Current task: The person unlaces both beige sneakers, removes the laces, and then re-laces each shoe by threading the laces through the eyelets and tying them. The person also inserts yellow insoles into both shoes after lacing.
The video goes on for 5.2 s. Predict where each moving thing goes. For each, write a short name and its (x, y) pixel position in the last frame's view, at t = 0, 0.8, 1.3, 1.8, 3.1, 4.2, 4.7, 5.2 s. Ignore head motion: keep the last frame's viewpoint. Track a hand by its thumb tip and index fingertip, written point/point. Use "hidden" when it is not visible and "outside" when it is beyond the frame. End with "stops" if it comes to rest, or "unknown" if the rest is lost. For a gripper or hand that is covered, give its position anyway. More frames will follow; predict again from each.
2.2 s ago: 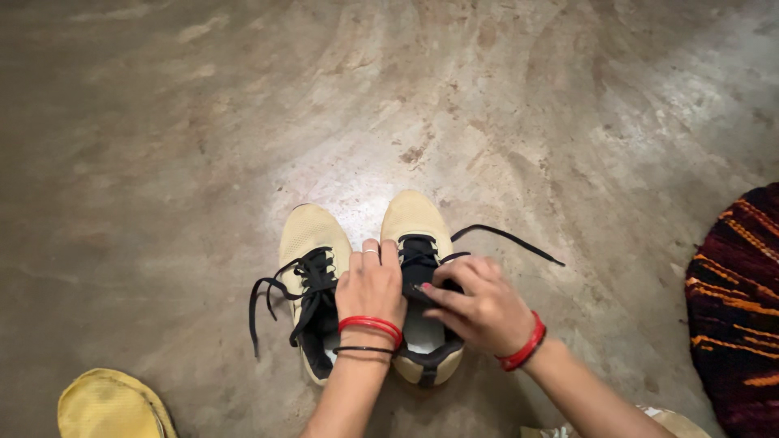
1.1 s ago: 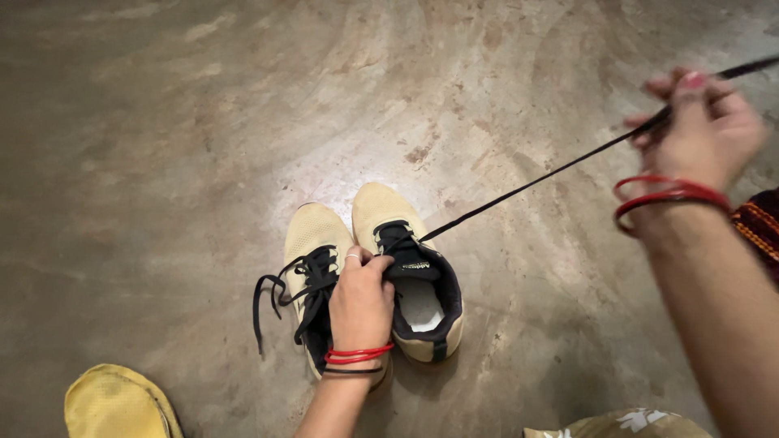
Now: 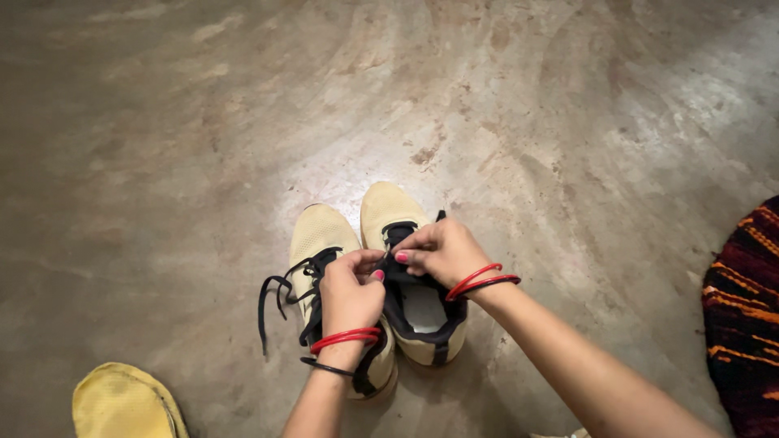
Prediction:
left hand: (375, 273)/(376, 255) (383, 268)/(379, 262) (384, 269)/(380, 264) (386, 267)/(382, 262) (369, 265)/(366, 270) (375, 268)/(373, 265) (292, 314)/(289, 311) (322, 282)/(323, 268)
right hand: (403, 259)/(394, 252) (407, 256)/(400, 229) (404, 258)/(407, 236) (400, 262)/(407, 243) (402, 269)/(376, 268) (379, 277)/(400, 284) (386, 266)/(404, 280) (376, 271)/(406, 268)

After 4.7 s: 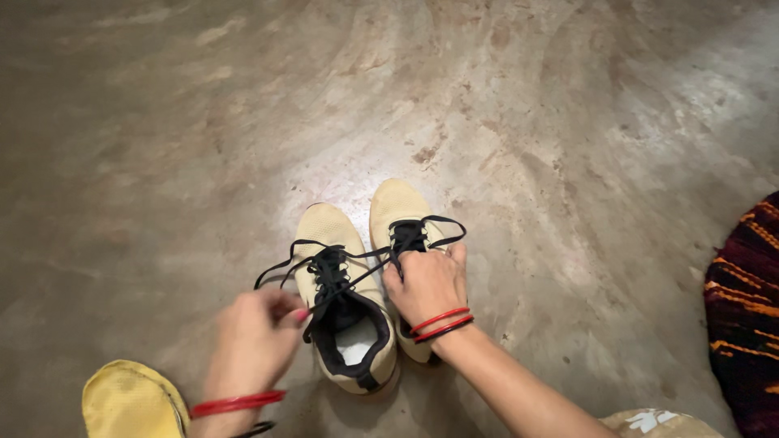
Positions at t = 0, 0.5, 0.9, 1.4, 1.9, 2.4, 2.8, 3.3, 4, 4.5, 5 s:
left hand: (294, 316)/(292, 312) (323, 283)/(324, 269) (380, 262)/(382, 256) (321, 284)/(327, 275) (388, 267)/(370, 261) (380, 268)/(367, 258) (393, 265)/(377, 255) (324, 298)/(308, 289) (383, 254)/(382, 244) (389, 249)/(391, 241) (430, 270)/(424, 247)
right hand: (386, 266)/(404, 280) (377, 271)/(406, 267) (397, 268)/(412, 272) (398, 266)/(411, 272) (427, 263)/(439, 244) (438, 257)/(445, 249) (418, 285)/(421, 250) (420, 280)/(411, 268) (415, 280)/(406, 263) (416, 284)/(409, 277) (367, 254)/(356, 236)

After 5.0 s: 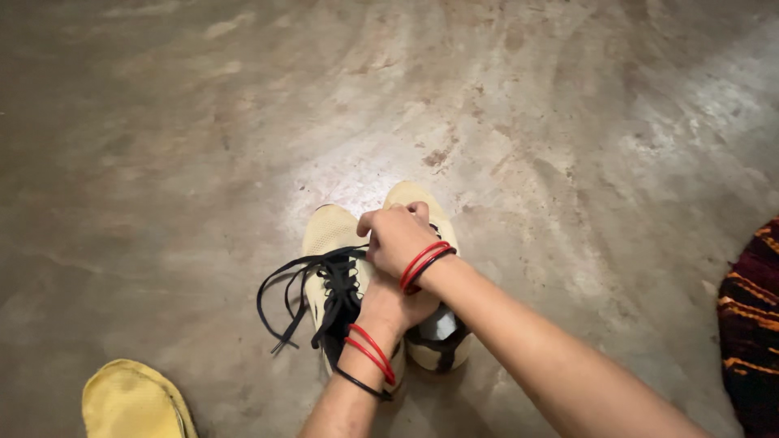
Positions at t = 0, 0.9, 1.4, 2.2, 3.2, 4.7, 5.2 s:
black shoelace: (414, 246) (397, 226) (403, 237) (415, 236) (413, 235) (423, 238) (422, 240)
left hand: (440, 272)/(434, 248) (430, 286)/(424, 235) (364, 214)/(365, 207) (429, 264)/(430, 261) (437, 261)/(435, 263) (444, 245)/(426, 260) (450, 259)/(430, 265)
right hand: (375, 253)/(364, 235) (398, 159)/(388, 149) (507, 109)/(506, 78) (453, 263)/(453, 248) (458, 260)/(444, 253) (497, 247)/(492, 248) (458, 264)/(453, 253)

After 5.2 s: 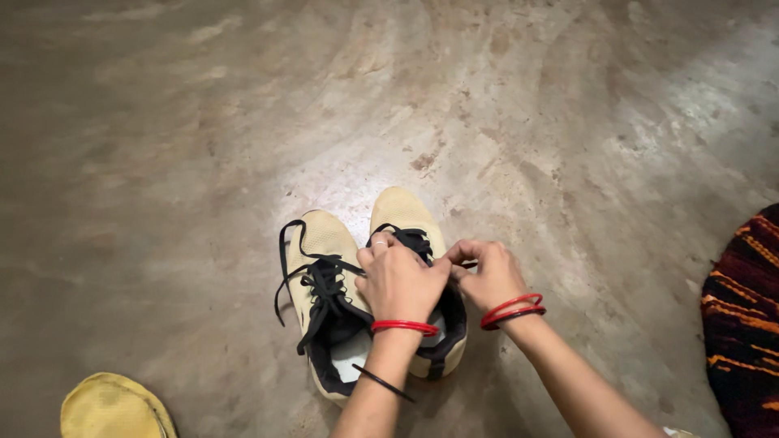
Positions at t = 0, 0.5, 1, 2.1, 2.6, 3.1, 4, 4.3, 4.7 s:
beige sneaker: (419, 280) (414, 280) (407, 277) (402, 271) (411, 267) (406, 271) (410, 272) stops
black shoelace: (415, 245) (413, 245) (406, 244) (396, 244) (408, 245) stops
left hand: (444, 264)/(423, 270) (433, 261)/(423, 272) (419, 254)/(411, 266) (377, 253)/(399, 243) (380, 255)/(395, 240) (376, 250)/(396, 235) (384, 268)/(375, 260) (388, 277)/(376, 266) (384, 275)/(371, 282)
right hand: (451, 268)/(446, 257) (467, 266)/(468, 266) (536, 272)/(536, 273) (440, 258)/(436, 252) (468, 253)/(464, 252) (439, 280)/(440, 266) (436, 267)/(447, 260) (438, 272)/(448, 263) (438, 278)/(450, 270)

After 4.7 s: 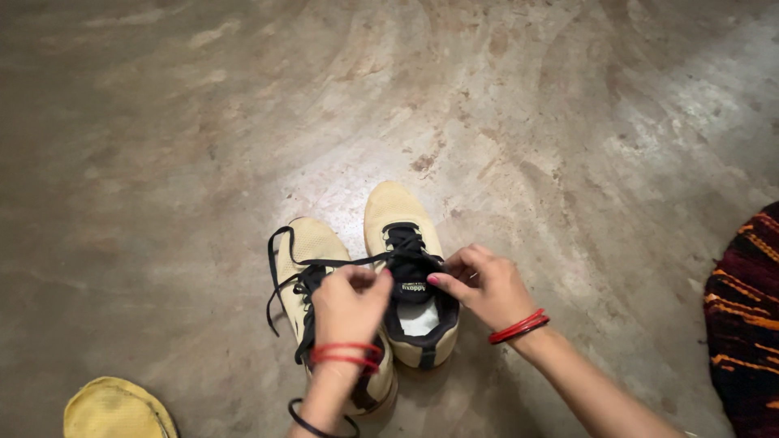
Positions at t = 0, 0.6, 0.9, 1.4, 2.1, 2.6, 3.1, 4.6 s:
left hand: (383, 275)/(370, 282) (373, 235)/(372, 235) (385, 214)/(383, 205) (431, 291)/(435, 278) (425, 260)/(422, 230) (419, 270)/(419, 261) (427, 270)/(426, 269) (450, 272)/(432, 257)
right hand: (436, 277)/(448, 269) (452, 273)/(459, 248) (451, 268)/(455, 244) (466, 220)/(455, 203) (450, 239)/(449, 233) (455, 270)/(447, 255) (446, 271)/(435, 260) (479, 257)/(473, 256)

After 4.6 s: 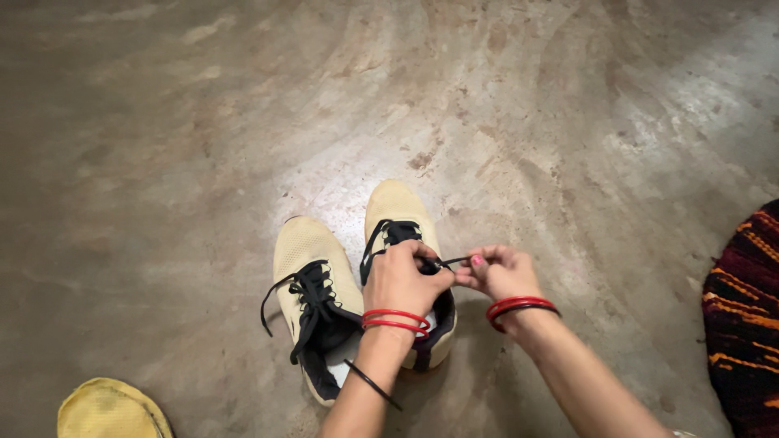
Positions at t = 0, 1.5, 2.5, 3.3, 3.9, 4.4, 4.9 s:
beige sneaker: (409, 273) (399, 269) (402, 264) (403, 268) (365, 258) (392, 269) (398, 269)
black shoelace: (405, 238) (396, 242) (416, 247) (399, 245) (381, 240) (386, 251) (399, 249)
beige sneaker: (321, 309) (321, 309) (321, 309) (321, 309) (283, 311) (296, 319) (296, 319)
left hand: (448, 271)/(429, 257) (440, 264)/(359, 226) (438, 265)/(353, 234) (436, 255)/(415, 245) (388, 251)/(360, 241) (421, 273)/(392, 254) (380, 267)/(388, 257)
right hand: (476, 256)/(470, 255) (444, 263)/(437, 257) (522, 271)/(514, 264) (444, 262)/(436, 253) (532, 254)/(527, 247) (427, 266)/(415, 258) (443, 270)/(441, 262)

